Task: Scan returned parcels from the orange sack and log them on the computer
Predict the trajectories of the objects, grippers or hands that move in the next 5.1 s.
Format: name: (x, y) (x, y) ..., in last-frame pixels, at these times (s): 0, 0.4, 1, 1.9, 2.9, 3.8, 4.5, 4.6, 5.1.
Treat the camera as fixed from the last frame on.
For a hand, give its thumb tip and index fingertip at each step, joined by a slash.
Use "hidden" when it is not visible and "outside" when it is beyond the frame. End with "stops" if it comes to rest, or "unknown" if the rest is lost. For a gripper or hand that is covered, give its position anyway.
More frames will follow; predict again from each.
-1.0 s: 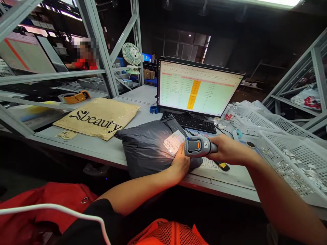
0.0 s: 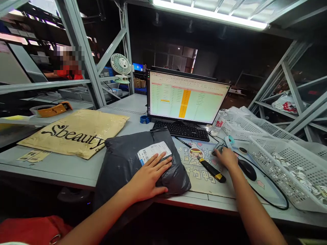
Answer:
dark grey plastic parcel with white label: (141, 170) (141, 170) (141, 173) (143, 168) (146, 159) (146, 169) stops
grey handheld barcode scanner: (221, 152) (225, 158) stops
left hand: (166, 188)/(172, 165) (166, 187)/(172, 166) (166, 186)/(172, 166) (166, 177)/(168, 168) (164, 172)/(167, 167) (162, 173)/(167, 169) stops
right hand: (215, 147)/(219, 148) (203, 146)/(204, 143) (240, 167)/(242, 160) (241, 167)/(242, 161) (244, 166)/(244, 162) (244, 166)/(244, 163) stops

